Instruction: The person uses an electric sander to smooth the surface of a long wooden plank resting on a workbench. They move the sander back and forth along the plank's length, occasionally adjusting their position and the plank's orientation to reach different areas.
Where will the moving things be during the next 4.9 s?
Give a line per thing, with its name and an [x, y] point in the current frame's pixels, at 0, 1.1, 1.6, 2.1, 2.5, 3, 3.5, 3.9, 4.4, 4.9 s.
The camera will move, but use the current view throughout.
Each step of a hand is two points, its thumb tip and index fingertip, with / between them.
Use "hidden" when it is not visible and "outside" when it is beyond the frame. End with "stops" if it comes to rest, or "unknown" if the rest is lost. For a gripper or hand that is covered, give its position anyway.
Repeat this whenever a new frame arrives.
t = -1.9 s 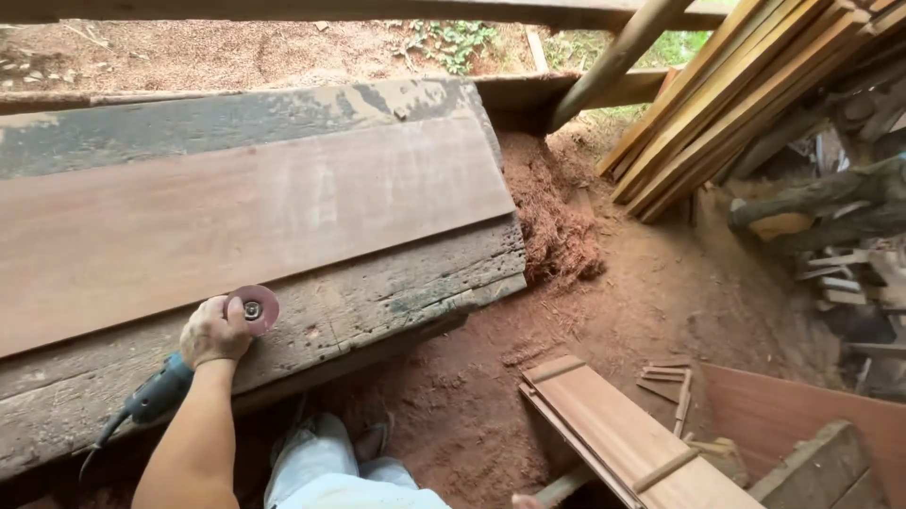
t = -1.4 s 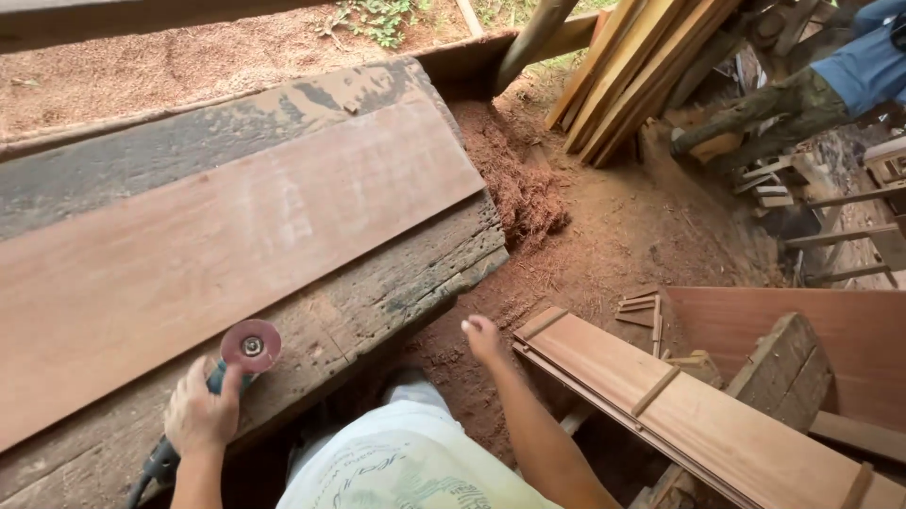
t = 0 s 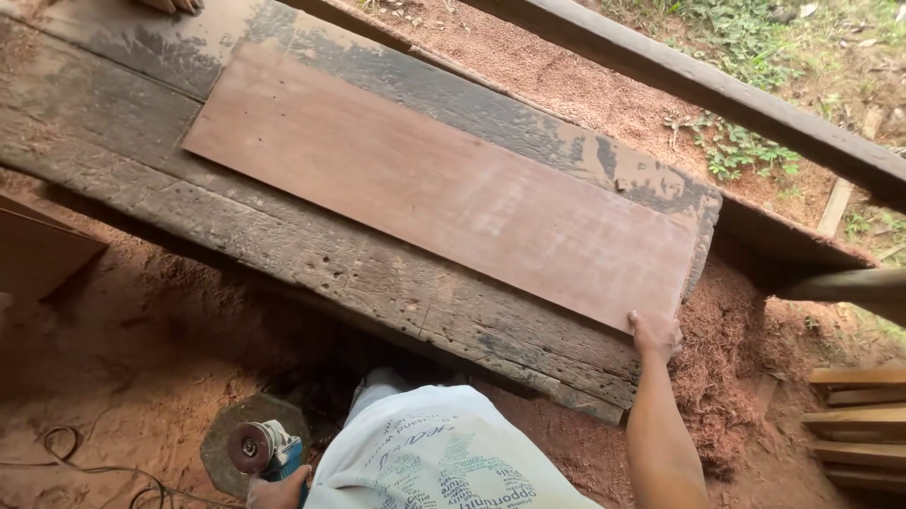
blue corded electric disc sander: [280, 455] [318, 356] [363, 368] [383, 351] [455, 290] [540, 292] [524, 294] [502, 294] [597, 272] [587, 314]
long reddish wooden plank: [439, 191] [380, 196] [420, 230] [414, 243] [404, 258] stops
left hand: [307, 462]/[262, 461] [338, 368]/[301, 353] [387, 374]/[354, 355] [404, 361]/[379, 337] [464, 310]/[434, 279] [501, 397]/[501, 360] [482, 392]/[485, 397] [468, 407]/[476, 404] outside outside
right hand: [628, 313]/[673, 321] [573, 412]/[565, 411] [610, 426]/[602, 431] [660, 404]/[648, 409] [490, 291]/[443, 285] [572, 283]/[528, 262] [569, 283]/[508, 256] [527, 270]/[495, 249] [580, 276]/[592, 256] [569, 324]/[590, 301]

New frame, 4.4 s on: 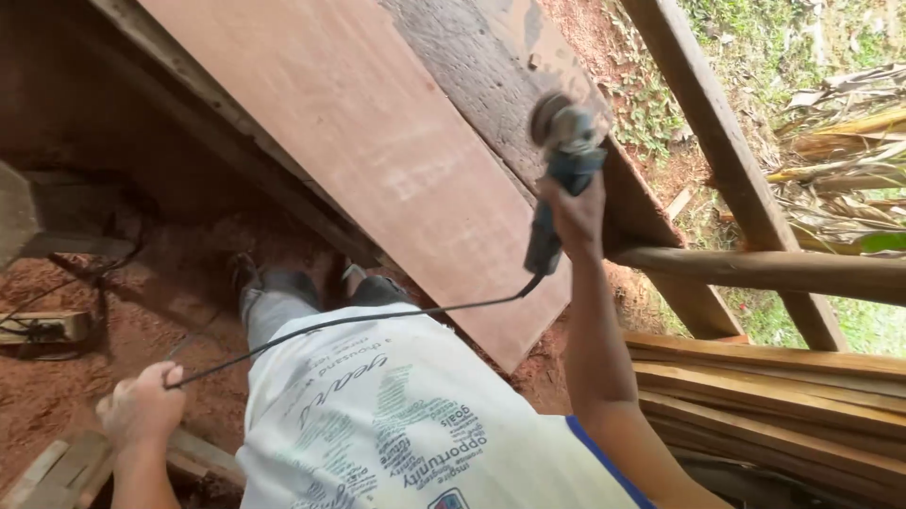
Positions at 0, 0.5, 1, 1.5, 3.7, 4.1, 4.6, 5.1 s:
blue corded electric disc sander: [563, 181] [521, 216] [504, 213] [453, 221] [570, 246] [571, 240] [567, 280] [568, 265]
left hand: [176, 363]/[170, 362] [229, 376]/[223, 371] [239, 381]/[233, 376] [239, 377]/[234, 372] [248, 244]/[244, 245] [238, 210]/[234, 214] [223, 207]/[215, 215] [245, 192]/[237, 189]
right hand: [547, 179]/[565, 164] [504, 219]/[526, 205] [487, 215]/[507, 196] [434, 234]/[453, 198] [583, 228]/[578, 231] [591, 225]/[583, 223] [595, 277]/[578, 268] [595, 258]/[574, 249]

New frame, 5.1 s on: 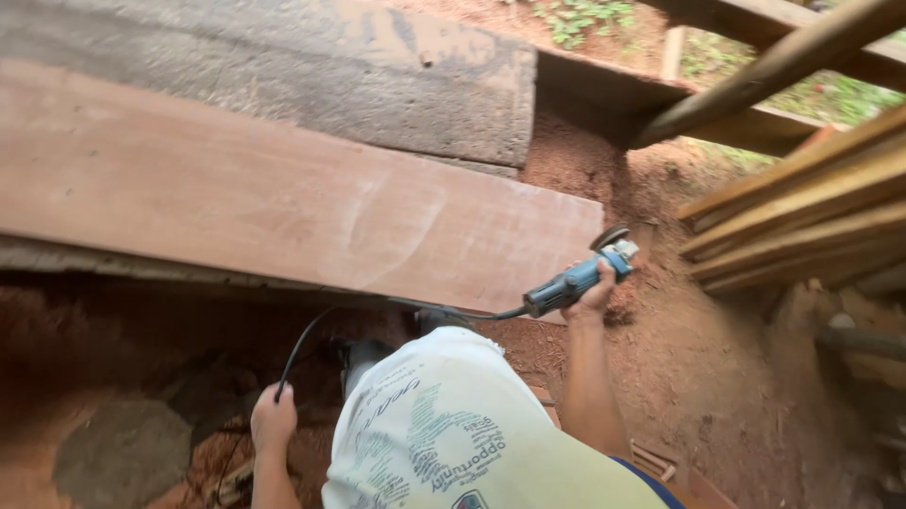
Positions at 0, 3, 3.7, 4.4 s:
blue corded electric disc sander: [583, 279] outside outside outside
long reddish wooden plank: [262, 202] [402, 218] [447, 205] [434, 187]
left hand: [286, 384]/[283, 383] [208, 145]/[172, 101] [291, 165]/[298, 109] [256, 184]/[281, 103]
right hand: [603, 259]/[581, 259] outside outside outside

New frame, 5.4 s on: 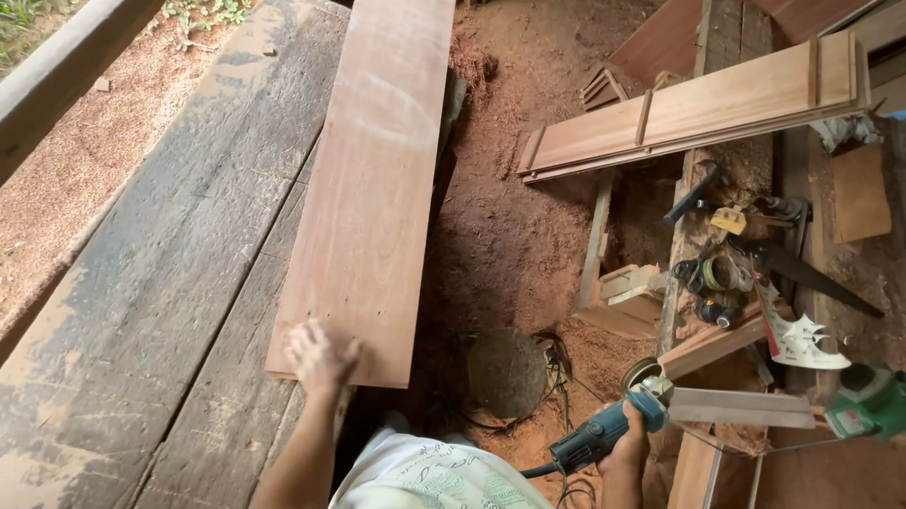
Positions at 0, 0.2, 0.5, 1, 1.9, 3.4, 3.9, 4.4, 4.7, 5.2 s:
blue corded electric disc sander: [616, 421] [600, 439] [583, 447] [554, 446] [430, 424] [348, 439] [319, 440] [317, 436] [366, 419] [428, 414]
long reddish wooden plank: [368, 184] [373, 189] [356, 182] [337, 212] [321, 323] stops
left hand: [364, 345]/[319, 316] [338, 344]/[275, 321] [332, 348]/[274, 331] [332, 378]/[274, 368] [207, 450]/[157, 455] [219, 466]/[170, 473] [227, 469]/[180, 476] [222, 476]/[174, 483] [222, 475]/[173, 483] [218, 469]/[169, 477]
right hand: [629, 403]/[621, 400] [614, 419]/[606, 416] [600, 428]/[593, 424] [558, 417]/[561, 414] [408, 432]/[438, 413] [325, 452]/[359, 408] [298, 456]/[330, 406] [295, 454]/[330, 404] [343, 435]/[377, 408] [406, 419]/[429, 398]

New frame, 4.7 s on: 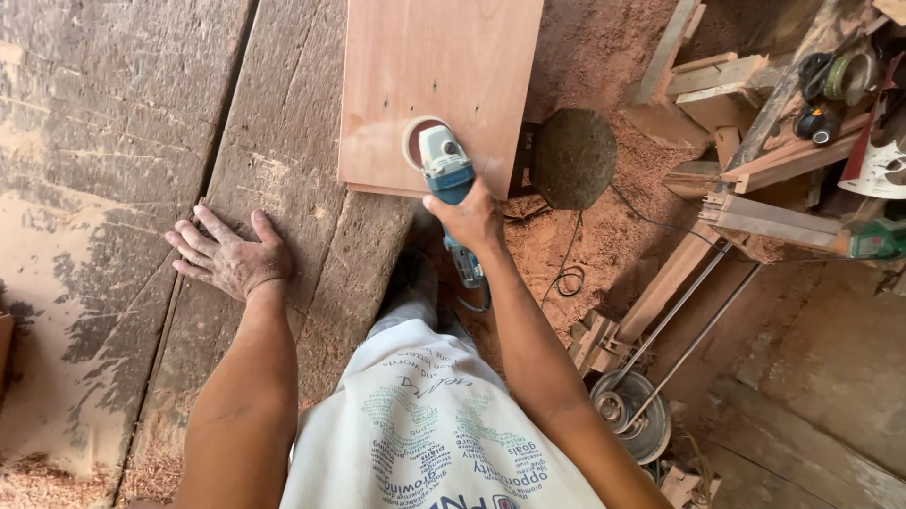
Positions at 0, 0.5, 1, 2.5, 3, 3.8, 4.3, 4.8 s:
blue corded electric disc sander: [452, 191] [520, 202] [519, 195] [405, 165] [591, 105] [637, 68] [634, 22] [602, 7]
long reddish wooden plank: [442, 49] [442, 49] [442, 49] [442, 49] [442, 49] outside outside [391, 26]
left hand: [258, 212]/[192, 207] [254, 205]/[185, 199] [257, 225]/[190, 218] [248, 211]/[174, 197] [419, 184]/[383, 149] [438, 196]/[427, 163] [391, 269]/[354, 246] [405, 261]/[350, 268]
right hand: [427, 202]/[461, 181] [497, 202]/[519, 185] [498, 194]/[513, 190] [391, 174]/[422, 124] [574, 97]/[579, 78] [623, 64]/[622, 52] [622, 3]/outside outside

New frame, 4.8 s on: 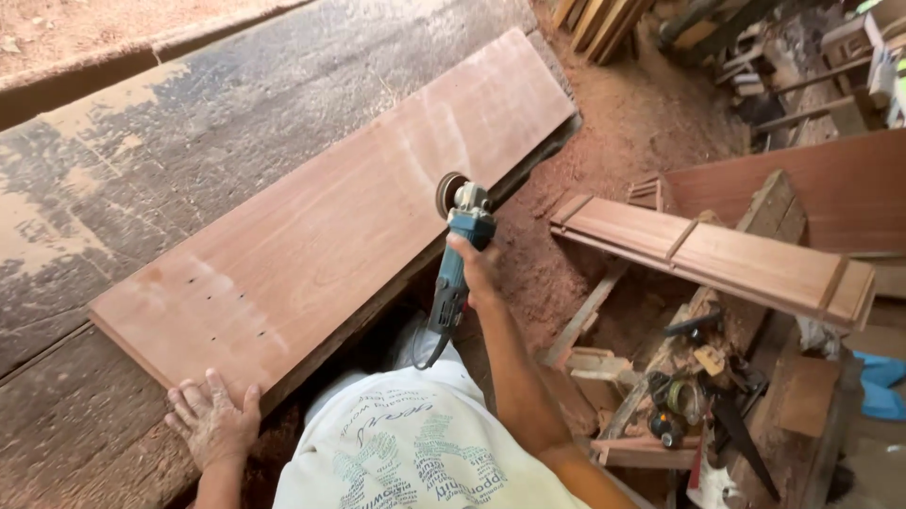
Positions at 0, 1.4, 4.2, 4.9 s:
blue corded electric disc sander: [462, 252] [495, 125] hidden [443, 94]
long reddish wooden plank: [347, 219] [361, 267] stops
left hand: [258, 386]/[206, 368] [428, 363]/[422, 361] outside [449, 383]/[442, 378]
right hand: [454, 238]/[461, 232] [496, 95]/[476, 113] unknown

